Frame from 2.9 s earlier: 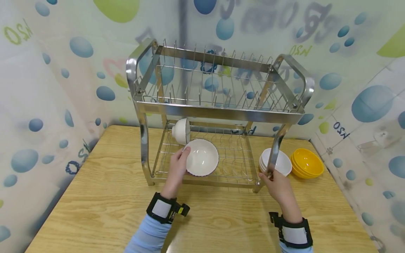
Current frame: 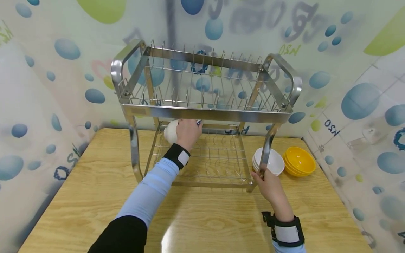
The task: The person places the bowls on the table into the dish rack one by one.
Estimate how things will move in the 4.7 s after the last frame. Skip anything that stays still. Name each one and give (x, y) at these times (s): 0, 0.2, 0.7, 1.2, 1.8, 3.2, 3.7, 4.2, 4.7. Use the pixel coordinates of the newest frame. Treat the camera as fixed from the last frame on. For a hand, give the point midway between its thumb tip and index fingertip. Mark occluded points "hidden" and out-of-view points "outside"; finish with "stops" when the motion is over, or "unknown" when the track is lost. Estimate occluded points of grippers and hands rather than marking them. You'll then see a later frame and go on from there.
white bowl with floral pattern: (197, 129) (197, 128) (197, 128) (197, 129) (197, 130) (195, 133) (194, 133) stops
left hand: (194, 124) (194, 124) (194, 124) (193, 125) (191, 123) (192, 127) (190, 134) (194, 140) (194, 156)

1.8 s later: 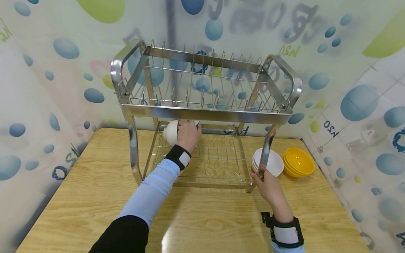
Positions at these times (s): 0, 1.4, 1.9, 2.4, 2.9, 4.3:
left hand: (191, 123) (191, 128) (190, 134) (194, 140) (193, 157) (168, 165)

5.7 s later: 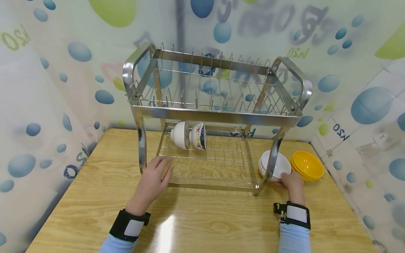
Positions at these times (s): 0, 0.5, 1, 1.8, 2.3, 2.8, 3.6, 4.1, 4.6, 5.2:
plain white plastic bowl: hidden (276, 165) (278, 165) (277, 164) (280, 163) (293, 165) (300, 167) (292, 167) (275, 170) (246, 173)
left hand: (169, 164) (170, 163) (173, 162) (182, 159) (185, 157) (185, 157) (191, 158) (195, 158) (198, 158) (201, 157)

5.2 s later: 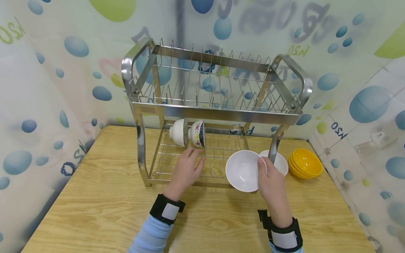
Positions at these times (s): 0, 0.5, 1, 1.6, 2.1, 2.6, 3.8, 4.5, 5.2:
plain white plastic bowl: (246, 171) (233, 171) (224, 172) (218, 173) (217, 171) (215, 173) (215, 173) (213, 170) (209, 166)
right hand: (256, 158) (241, 158) (231, 158) (225, 160) (226, 160) (225, 161) (224, 162) (224, 162) (241, 167)

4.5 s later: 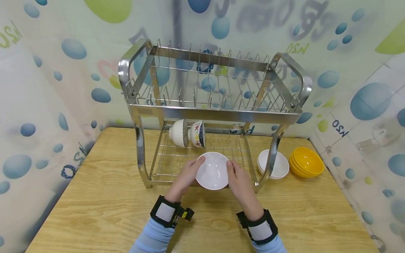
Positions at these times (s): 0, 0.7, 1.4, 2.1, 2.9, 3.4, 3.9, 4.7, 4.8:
plain white plastic bowl: (213, 171) (209, 167) (209, 166) (208, 166) (208, 166) (205, 157) (207, 150) (217, 135) (218, 134)
left hand: (203, 158) (198, 155) (197, 155) (196, 155) (196, 155) (194, 145) (199, 137) (214, 125) (215, 124)
right hand: (224, 162) (241, 167) (268, 175) (260, 168) stops

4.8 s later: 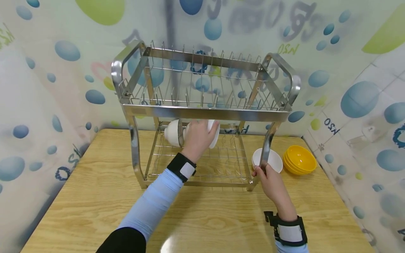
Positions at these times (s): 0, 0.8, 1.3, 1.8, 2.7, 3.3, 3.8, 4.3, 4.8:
plain white plastic bowl: (212, 134) (215, 126) (216, 126) (215, 128) (212, 129) (212, 131) (212, 129) (212, 130) (210, 132)
left hand: (210, 124) (215, 119) (214, 129) (213, 125) (211, 124) (210, 125) (211, 127) (213, 126) (215, 134)

